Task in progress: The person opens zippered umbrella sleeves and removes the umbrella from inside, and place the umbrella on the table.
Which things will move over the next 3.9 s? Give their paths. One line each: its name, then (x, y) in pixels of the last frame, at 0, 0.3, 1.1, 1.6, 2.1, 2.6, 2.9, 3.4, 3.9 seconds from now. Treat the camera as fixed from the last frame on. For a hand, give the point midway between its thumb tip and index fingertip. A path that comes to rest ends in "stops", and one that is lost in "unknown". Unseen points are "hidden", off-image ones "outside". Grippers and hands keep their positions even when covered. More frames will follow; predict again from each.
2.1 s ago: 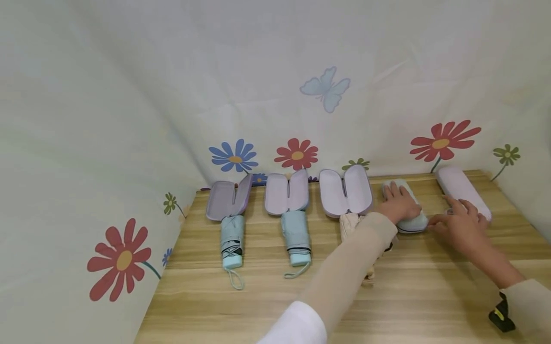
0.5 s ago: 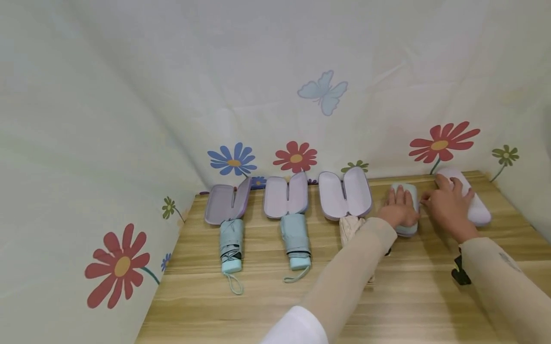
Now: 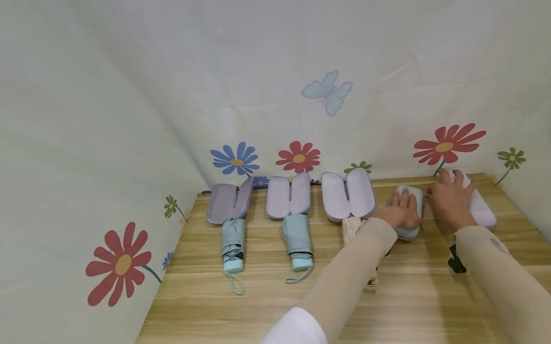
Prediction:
left hand: (409, 205) (411, 204) (398, 191) (404, 194) (406, 199) (408, 203) unknown
right hand: (419, 192) (426, 193) (418, 231) (421, 237) (424, 222) (414, 203) (414, 203) (415, 204) (416, 190)

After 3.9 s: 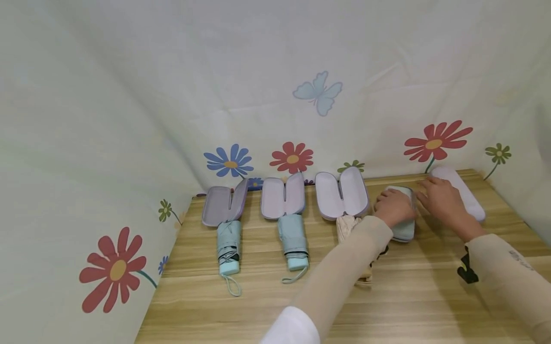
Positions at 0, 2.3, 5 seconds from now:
mint green zippered umbrella case: (400, 213) (415, 200) (401, 198)
right hand: (408, 187) (438, 184) (416, 189)

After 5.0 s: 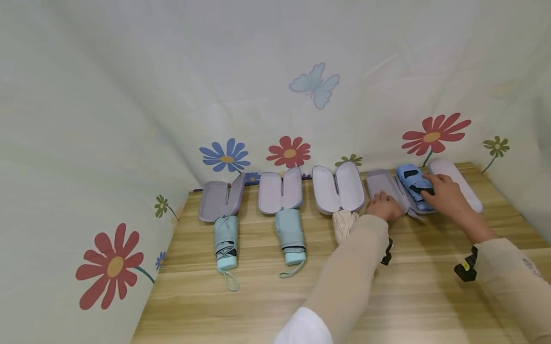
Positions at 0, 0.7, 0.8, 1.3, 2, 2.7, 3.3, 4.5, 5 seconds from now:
mint green zippered umbrella case: (399, 192) (399, 192) (398, 191) (393, 189) (393, 189) (393, 188) (391, 188) (392, 182) (388, 181)
blue and black folded umbrella: (416, 188) (416, 188) (415, 188) (409, 184) (409, 185) (410, 184) (413, 182) (421, 238) (415, 236)
left hand: (386, 200) (388, 200) (387, 200) (382, 197) (382, 197) (381, 198) (381, 197) (379, 194) (373, 193)
right hand: (414, 183) (412, 183) (412, 183) (402, 180) (401, 183) (403, 181) (407, 181) (410, 229) (404, 228)

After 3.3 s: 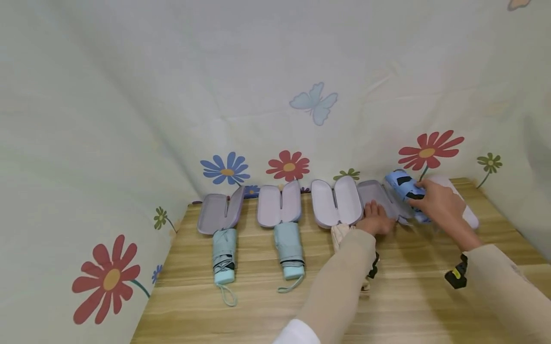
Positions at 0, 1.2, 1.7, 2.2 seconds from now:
blue and black folded umbrella: (410, 195) (419, 251) (414, 249) (414, 249)
right hand: (404, 193) (408, 242) (402, 241) (410, 232)

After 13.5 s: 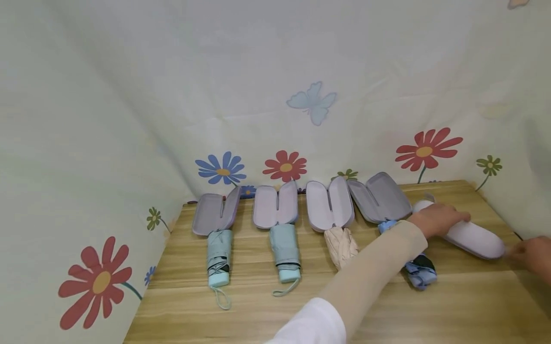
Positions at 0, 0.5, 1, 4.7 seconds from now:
pale lilac zippered umbrella case: (459, 229) (451, 229) (447, 229) (458, 226)

